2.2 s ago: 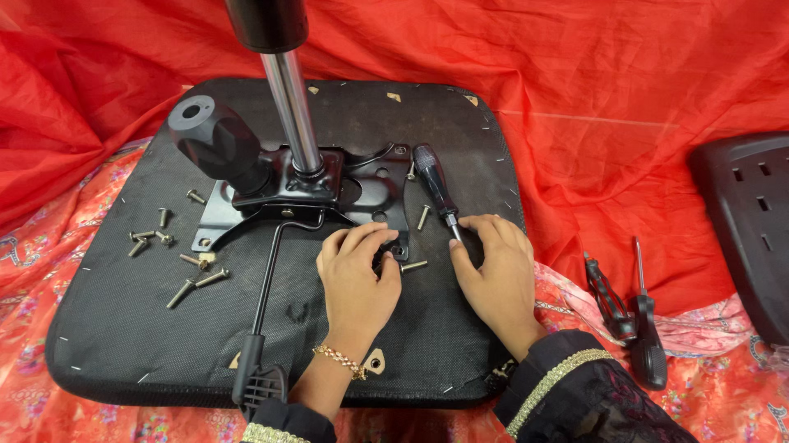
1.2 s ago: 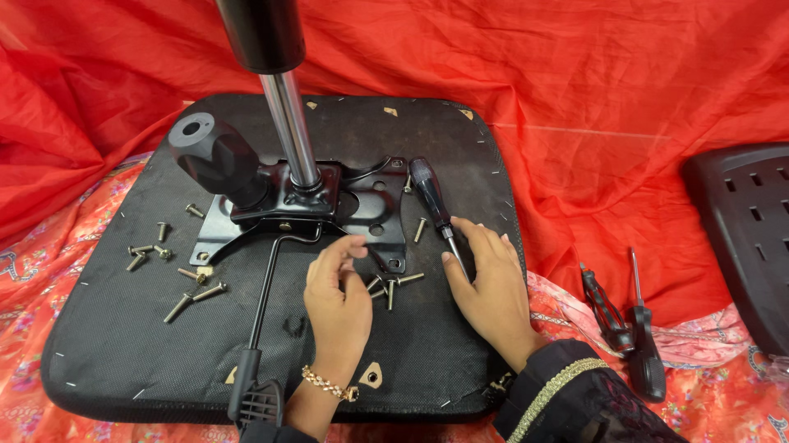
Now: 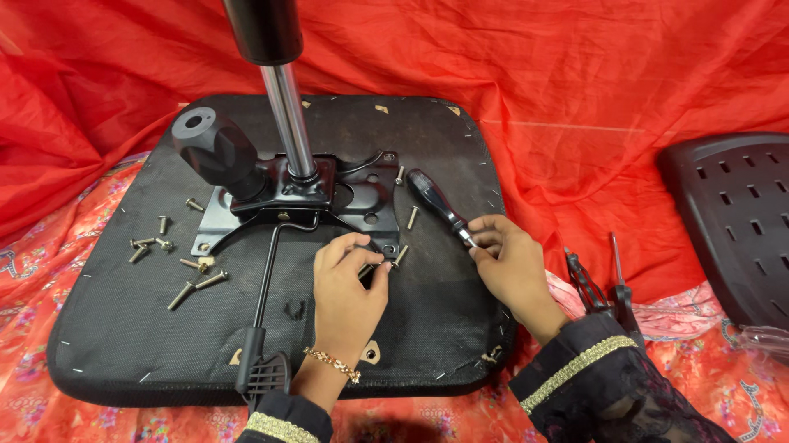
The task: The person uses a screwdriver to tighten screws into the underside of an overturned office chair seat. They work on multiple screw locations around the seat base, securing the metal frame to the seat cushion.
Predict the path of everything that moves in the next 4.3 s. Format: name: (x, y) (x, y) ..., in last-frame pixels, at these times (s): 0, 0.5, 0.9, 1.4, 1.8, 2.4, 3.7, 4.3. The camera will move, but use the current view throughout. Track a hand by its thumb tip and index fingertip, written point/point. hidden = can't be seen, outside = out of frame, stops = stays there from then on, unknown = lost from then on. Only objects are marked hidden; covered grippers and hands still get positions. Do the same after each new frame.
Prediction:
large black-handled screwdriver: (450, 217) (493, 208) (518, 214) (531, 218) (546, 215) (564, 222) (547, 243) (571, 262)
silver screw: (374, 267) (463, 292) (500, 339) (500, 343) (498, 349) stops
left hand: (386, 266)/(379, 262) (468, 300)/(468, 276) (505, 345)/(507, 331) (505, 350)/(501, 336) (502, 357)/(502, 335) (505, 358)/(496, 336) stops
right hand: (475, 252)/(474, 227) (495, 235)/(496, 221) (523, 242)/(513, 225) (535, 242)/(524, 237) (546, 249)/(525, 225) (534, 278)/(542, 241) (530, 306)/(519, 252) (559, 291)/(539, 235)

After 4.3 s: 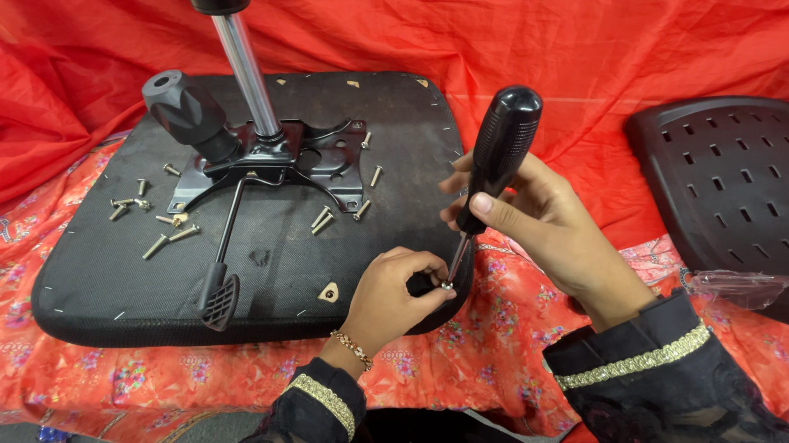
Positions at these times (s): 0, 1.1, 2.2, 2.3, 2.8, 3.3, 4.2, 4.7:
left hand: (451, 294)/(441, 277) (447, 291)/(451, 258) (447, 295)/(456, 273) (446, 294)/(455, 270) (453, 298)/(445, 280) (454, 303)/(458, 280) (449, 297)/(445, 280) (441, 288)/(458, 279)
right hand: (473, 205)/(459, 159) (468, 193)/(461, 140) (458, 209)/(465, 109) (472, 211)/(461, 114) (449, 208)/(468, 97) (457, 199)/(477, 105) (474, 178)/(494, 108) (492, 164)/(496, 89)

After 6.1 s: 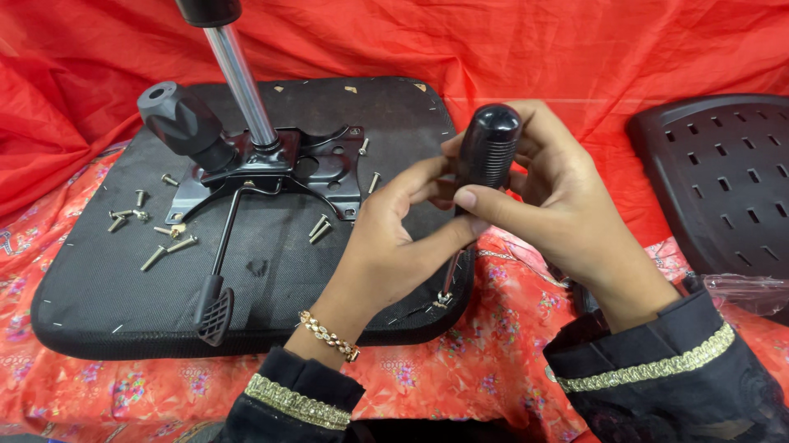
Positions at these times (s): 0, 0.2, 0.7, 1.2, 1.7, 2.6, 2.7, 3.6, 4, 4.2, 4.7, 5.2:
large black-handled screwdriver: (475, 191) (478, 196) (476, 197) (474, 198) (473, 207) (471, 208) (482, 212) (479, 209) (476, 213) (483, 205) (470, 202) (476, 215)
left hand: (481, 223)/(471, 166) (486, 224)/(471, 188) (483, 224)/(469, 185) (476, 240)/(460, 199) (478, 242)/(453, 197) (476, 248)/(445, 224) (479, 242)/(461, 216) (478, 248)/(459, 212) (477, 246)/(460, 216) (486, 237)/(470, 210) (487, 230)/(466, 214) (481, 249)/(466, 205)
right hand: (462, 194)/(471, 127) (473, 208)/(465, 136) (484, 221)/(456, 166) (471, 225)/(451, 177) (451, 232)/(444, 170) (451, 240)/(447, 171) (443, 243)/(448, 183) (446, 238)/(442, 176) (453, 240)/(453, 172) (483, 217)/(468, 154) (480, 208)/(468, 130) (446, 237)/(440, 151)

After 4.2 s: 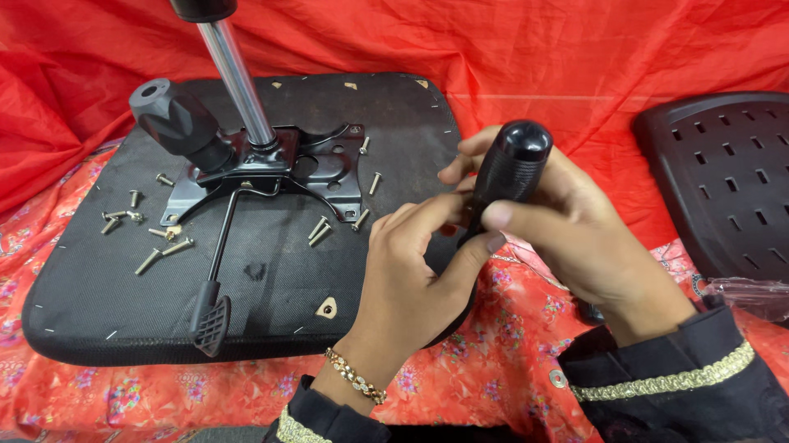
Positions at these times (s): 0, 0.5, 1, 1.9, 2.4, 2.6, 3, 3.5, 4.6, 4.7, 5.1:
large black-handled screwdriver: (492, 206) (480, 202) (484, 215) (481, 210) (484, 212) (500, 211) (491, 206) (490, 207) (489, 207) (488, 207) (510, 212)
left hand: (495, 238)/(479, 210) (496, 231)/(474, 214) (489, 250)/(473, 205) (495, 242)/(481, 206) (502, 261)/(479, 233) (501, 255)/(488, 229) (505, 260)/(482, 220) (496, 255)/(479, 235) (494, 248)/(486, 237) (495, 244)/(486, 230) (502, 250)/(497, 235)
right hand: (493, 218)/(477, 152) (492, 209)/(479, 128) (454, 238)/(449, 149) (459, 234)/(469, 172) (471, 240)/(466, 181) (455, 228)/(484, 186) (477, 228)/(487, 175) (479, 225)/(472, 175) (498, 222)/(474, 144) (499, 223)/(473, 153) (466, 217)/(510, 174)

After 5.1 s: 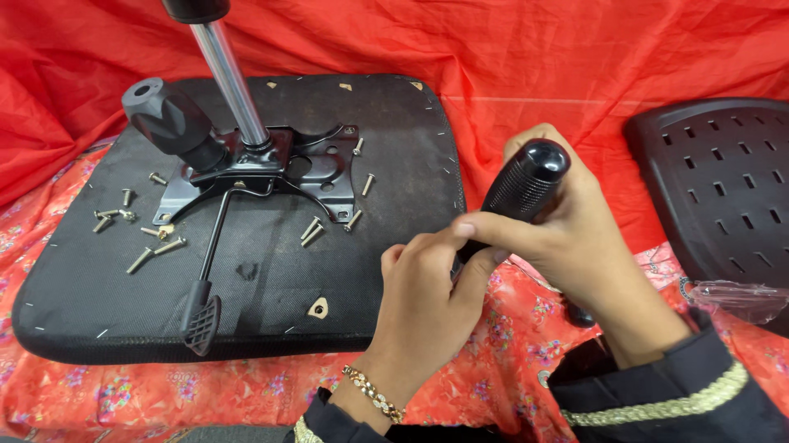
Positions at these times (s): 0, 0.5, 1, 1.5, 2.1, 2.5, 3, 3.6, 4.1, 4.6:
large black-handled screwdriver: (503, 215) (493, 209) (492, 214) (479, 214) (472, 211) (461, 211) (460, 209) (469, 218) (480, 214) (464, 212)
left hand: (495, 253)/(490, 238) (504, 263)/(472, 239) (484, 254)/(468, 232) (476, 251)/(470, 232) (467, 248)/(459, 222) (468, 248)/(455, 224) (470, 244)/(445, 227) (491, 252)/(462, 235) (483, 250)/(481, 235) (475, 248)/(460, 240)
right hand: (460, 220)/(503, 178) (483, 219)/(514, 168) (486, 229)/(463, 158) (473, 239)/(467, 165) (448, 236)/(457, 171) (445, 241)/(452, 171) (452, 228)/(466, 151) (451, 239)/(469, 164) (459, 230)/(459, 182) (468, 227)/(453, 150)

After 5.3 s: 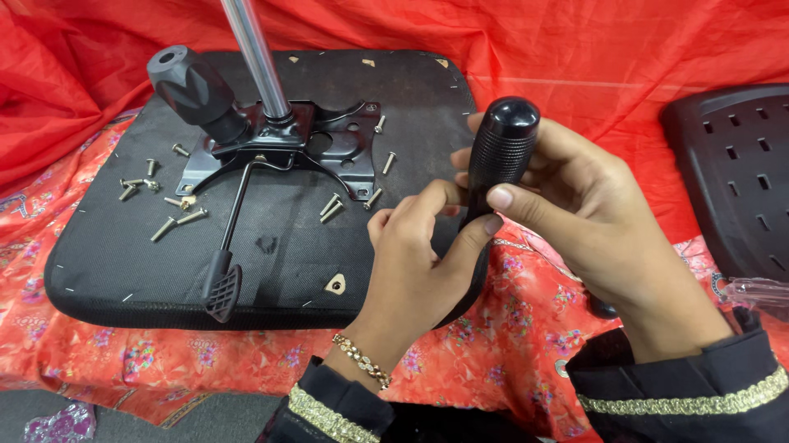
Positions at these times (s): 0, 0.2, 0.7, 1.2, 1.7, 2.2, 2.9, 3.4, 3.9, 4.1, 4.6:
large black-handled screwdriver: (489, 185) (500, 189) (494, 188) (499, 179) (497, 183) (491, 184) (498, 182) (498, 184) (508, 188) (494, 188) (503, 187)
left hand: (496, 225)/(472, 211) (508, 246)/(491, 216) (492, 223)/(478, 201) (495, 212)/(492, 190) (490, 225)/(488, 187) (492, 210)/(493, 176) (466, 301)/(455, 285) (456, 295)/(461, 282) (463, 295)/(451, 282) (459, 296)/(455, 282) (466, 299)/(451, 279)
right hand: (496, 202)/(488, 128) (475, 208)/(507, 136) (494, 199)/(480, 123) (493, 192)/(489, 109) (460, 197)/(508, 138) (506, 171)/(489, 85) (511, 134)/(505, 81) (505, 146)/(512, 73) (474, 150)/(503, 109) (505, 140)/(481, 104) (465, 153)/(512, 86)

